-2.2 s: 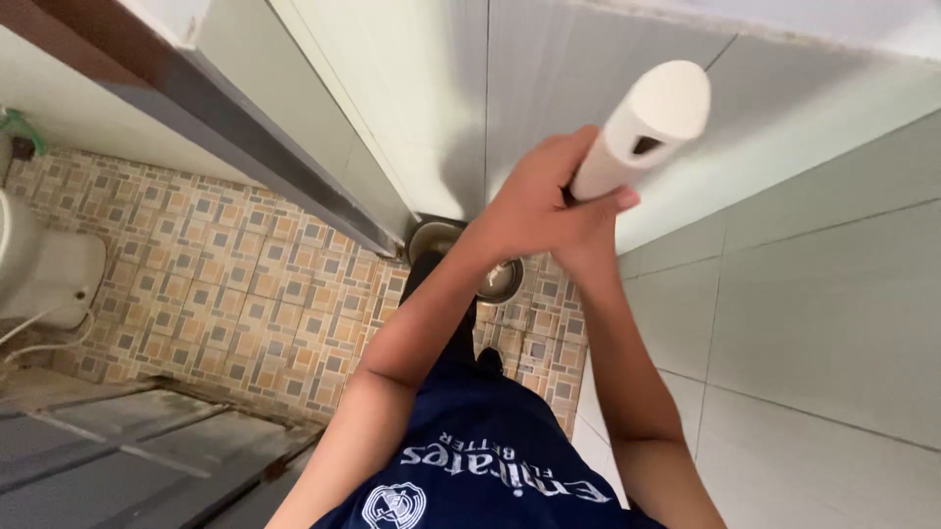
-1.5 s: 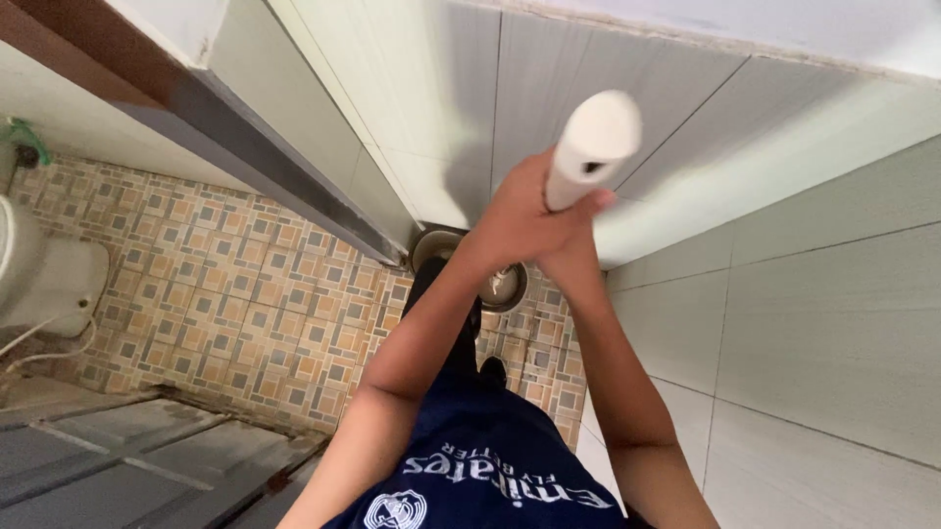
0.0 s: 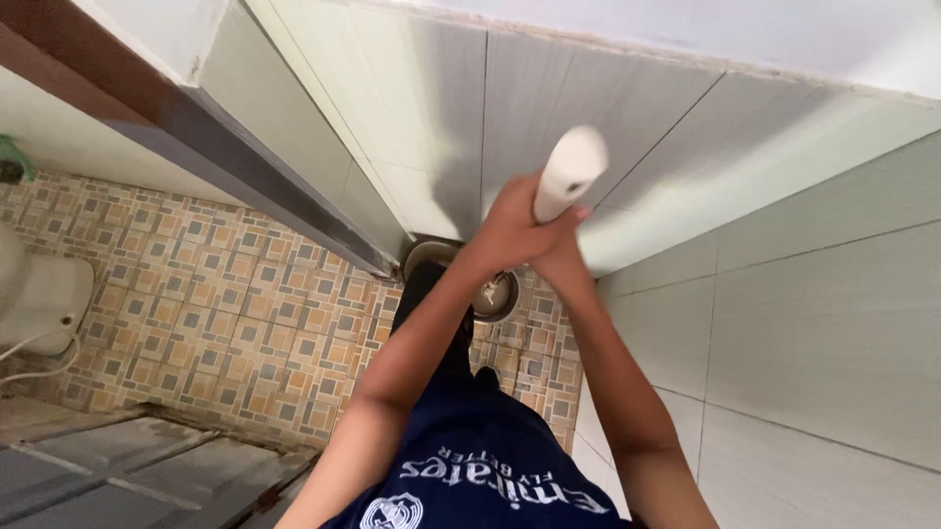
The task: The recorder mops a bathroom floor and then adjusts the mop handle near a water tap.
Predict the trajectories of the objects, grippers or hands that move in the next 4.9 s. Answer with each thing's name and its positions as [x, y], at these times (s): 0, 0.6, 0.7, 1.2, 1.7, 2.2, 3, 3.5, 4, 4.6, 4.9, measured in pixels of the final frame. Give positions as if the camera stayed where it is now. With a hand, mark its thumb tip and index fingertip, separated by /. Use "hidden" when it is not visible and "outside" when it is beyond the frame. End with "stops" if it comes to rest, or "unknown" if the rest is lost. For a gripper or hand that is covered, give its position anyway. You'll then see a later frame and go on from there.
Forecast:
spin mop with white handle grip: [565, 179] [544, 233] [543, 215] [559, 213] [563, 201] [530, 241] [522, 216] [556, 203] [497, 186] [505, 231] [537, 178]
left hand: [585, 213]/[584, 187] [558, 251]/[558, 237] [557, 234]/[551, 212] [573, 239]/[568, 225] [569, 228]/[567, 202] [528, 263]/[538, 237] [523, 230]/[527, 219] [549, 229]/[555, 205] [503, 202]/[506, 193] [504, 249]/[510, 224] [506, 210]/[514, 185]
right hand: [510, 233]/[526, 198] [510, 247]/[516, 231] [504, 246]/[510, 227] [505, 241]/[518, 218] [514, 239]/[522, 216] [492, 248]/[502, 237] [492, 231]/[505, 218] [499, 221]/[517, 203] [470, 222]/[482, 204] [478, 240]/[494, 222] [484, 206]/[498, 193]

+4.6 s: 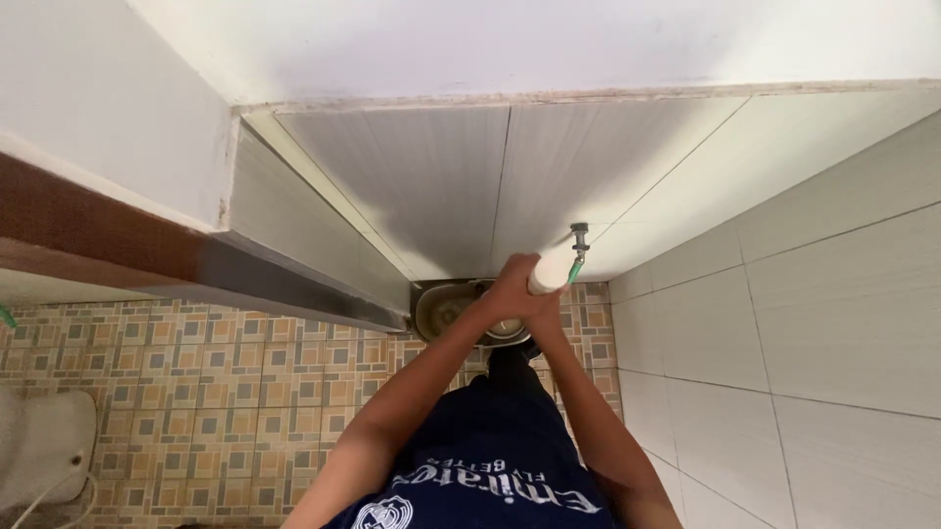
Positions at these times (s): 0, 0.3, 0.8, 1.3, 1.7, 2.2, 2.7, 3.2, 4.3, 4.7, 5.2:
spin mop with white handle grip: [548, 273] [593, 225] [522, 254] [555, 254] [577, 222] [545, 262] [574, 228] [593, 227] [593, 244] [638, 214] [561, 243]
left hand: [563, 295]/[559, 268] [588, 272]/[582, 241] [548, 274]/[541, 265] [570, 279]/[569, 260] [567, 265]/[567, 223] [555, 281]/[554, 257] [575, 267]/[579, 241] [584, 278]/[584, 234] [591, 276]/[592, 255] [614, 269]/[612, 228] [570, 269]/[575, 243]
right hand: [516, 285]/[527, 263] [534, 259]/[543, 242] [502, 280]/[510, 258] [519, 264]/[527, 251] [527, 269]/[538, 249] [519, 273]/[518, 264] [535, 257]/[539, 246] [531, 265]/[539, 246] [542, 267]/[549, 255] [553, 250]/[564, 229] [530, 266]/[540, 244]

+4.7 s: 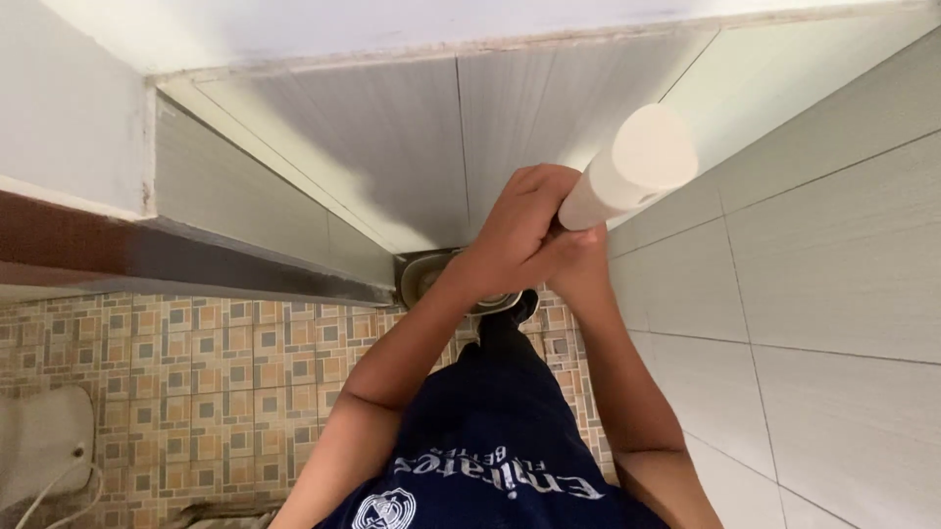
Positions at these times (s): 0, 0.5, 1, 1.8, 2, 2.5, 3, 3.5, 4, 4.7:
spin mop with white handle grip: [617, 176] [542, 210] [543, 215] [550, 234] [556, 227] [559, 228] [611, 169] [552, 214] [536, 235] [516, 240]
left hand: [591, 238]/[589, 193] [549, 238]/[555, 210] [542, 242]/[544, 210] [546, 256]/[543, 226] [551, 252]/[547, 221] [560, 254]/[558, 226] [594, 221]/[585, 191] [553, 243]/[550, 216] [540, 253]/[538, 225] [522, 258]/[522, 228]
right hand: [530, 219]/[541, 195] [512, 235]/[521, 211] [506, 231]/[513, 216] [512, 247]/[518, 229] [521, 250]/[522, 238] [515, 243]/[523, 221] [531, 218]/[541, 194] [512, 244]/[517, 221] [503, 247]/[512, 226] [493, 249]/[495, 232]

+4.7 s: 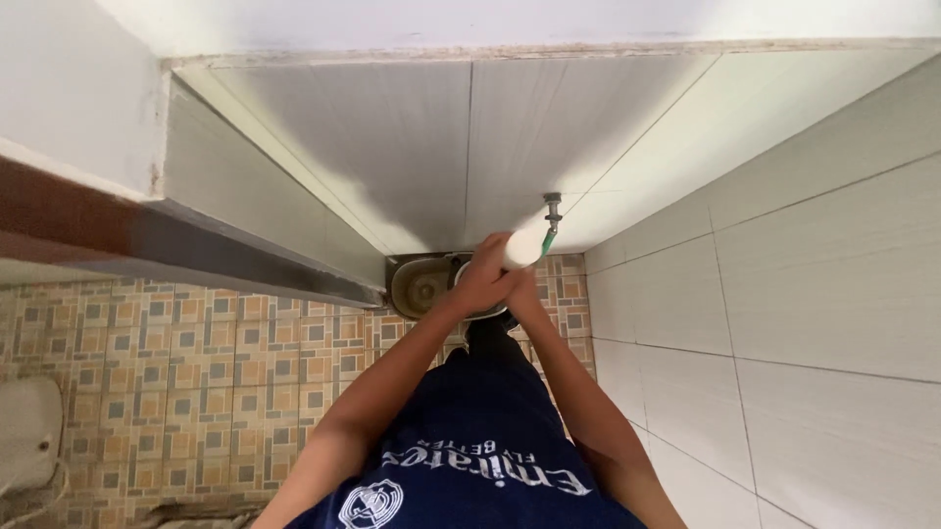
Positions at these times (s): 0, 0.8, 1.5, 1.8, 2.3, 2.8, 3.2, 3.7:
spin mop with white handle grip: [520, 251] [549, 243] [542, 231] [632, 182] [562, 228] [539, 244] [620, 200] [551, 247]
left hand: [528, 269]/[529, 240] [551, 264]/[552, 235] [547, 252]/[545, 223] [602, 237]/[600, 197] [554, 257]/[555, 228] [538, 267]/[534, 235] [590, 251]/[587, 208] [546, 274]/[548, 239]
right hand: [496, 259]/[498, 242] [511, 251]/[516, 234] [505, 254]/[512, 233] [532, 229]/[540, 207] [520, 251]/[524, 238] [504, 256]/[511, 238] [531, 238]/[538, 221] [509, 266]/[519, 241]

